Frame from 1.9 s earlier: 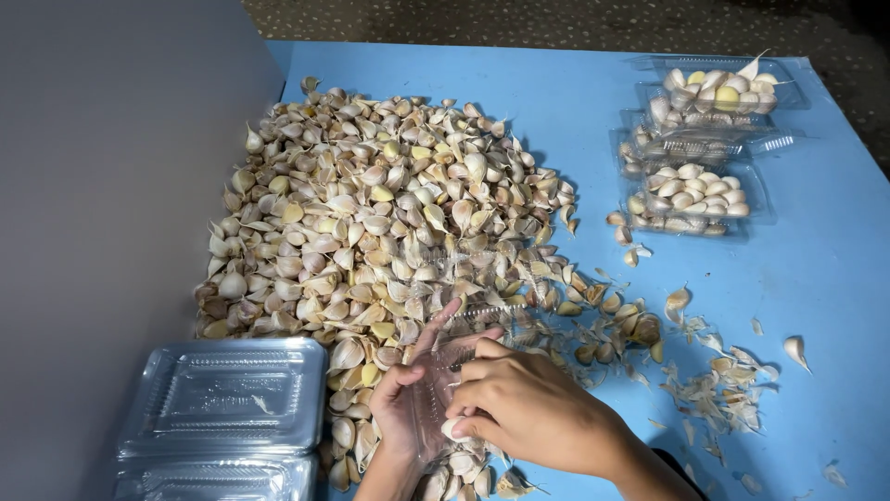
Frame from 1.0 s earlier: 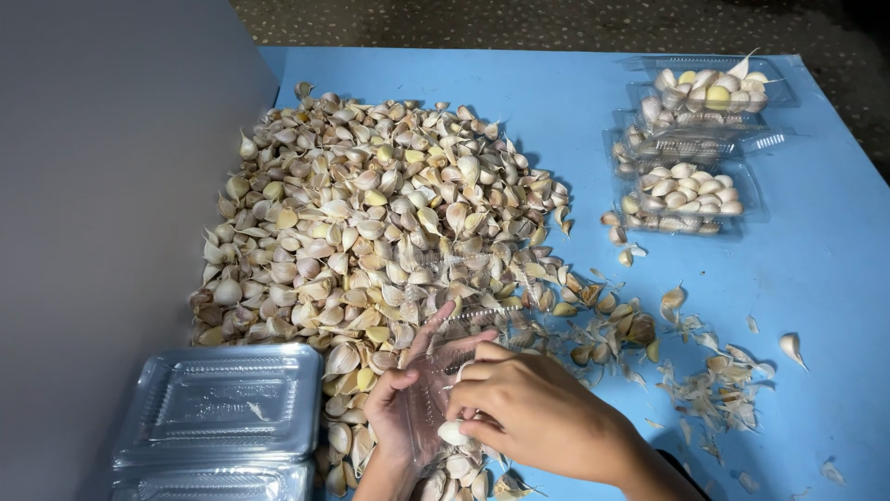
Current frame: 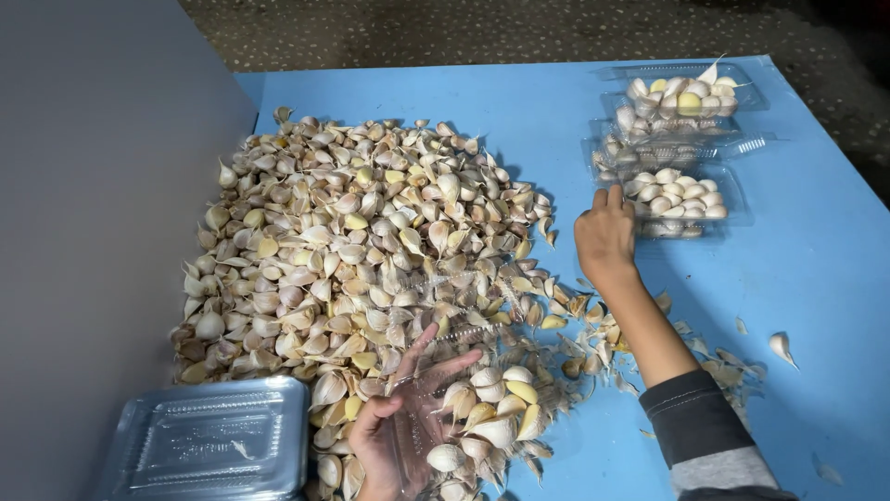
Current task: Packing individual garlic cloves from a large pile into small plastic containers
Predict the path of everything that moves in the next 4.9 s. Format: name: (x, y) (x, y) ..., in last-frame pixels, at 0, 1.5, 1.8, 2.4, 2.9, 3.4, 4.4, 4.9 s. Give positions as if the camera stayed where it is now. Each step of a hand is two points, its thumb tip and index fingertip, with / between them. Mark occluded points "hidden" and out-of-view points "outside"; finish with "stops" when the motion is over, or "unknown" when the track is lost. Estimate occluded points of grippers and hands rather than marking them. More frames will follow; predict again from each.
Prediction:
clear plastic clamshell container: (469, 404) (448, 409) (449, 408) (452, 408) (459, 405) (462, 402) (458, 408) (454, 412)
plump white garlic clove: (449, 185) (449, 185) (449, 185) (449, 185) (449, 185) (446, 187) (423, 400) (426, 419)
left hand: (402, 396)/(440, 328) (395, 403)/(433, 328) (395, 400)/(433, 329) (396, 404)/(431, 328) (392, 400)/(428, 328) (390, 395)/(428, 325) (394, 399)/(439, 338) (381, 395)/(433, 337)
right hand: (595, 231)/(595, 236) (446, 465)/(433, 437) (440, 437)/(428, 430) (445, 438)/(444, 429) (471, 292)/(456, 285) (436, 202)/(428, 189) (433, 420)/(403, 398) (439, 438)/(412, 415)

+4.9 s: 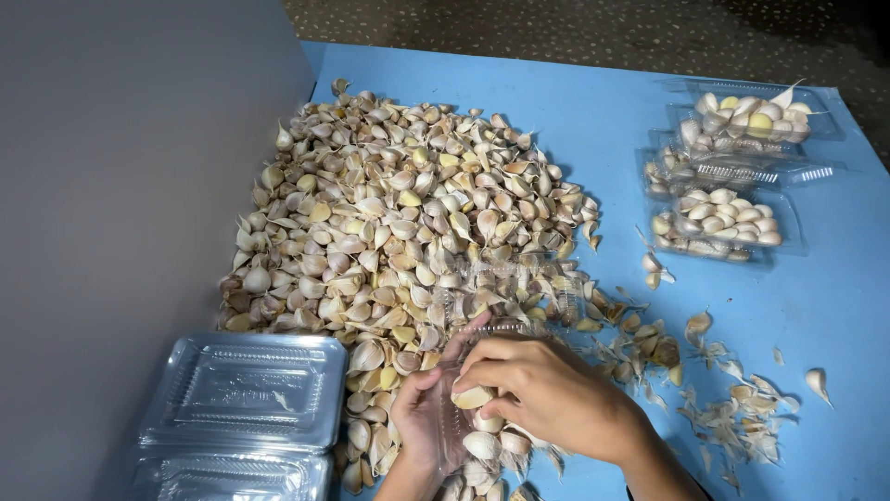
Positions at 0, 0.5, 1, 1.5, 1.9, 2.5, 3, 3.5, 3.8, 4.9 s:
plump white garlic clove: (471, 397) (464, 398) (463, 391) (470, 388) (468, 388) (466, 391) (466, 390) (456, 385) (459, 386) (464, 387)
yellow and white garlic clove: hidden hidden hidden hidden hidden (483, 203) (495, 365) (471, 424) (460, 423) (460, 421)
right hand: (482, 416)/(458, 391) (481, 402)/(457, 387) (483, 398)/(465, 394) (512, 235)/(499, 228) (505, 239)/(474, 228) (479, 232)/(478, 201) (490, 396)/(478, 347) (479, 447)/(454, 416) (470, 436)/(456, 414) (601, 303)/(598, 303)

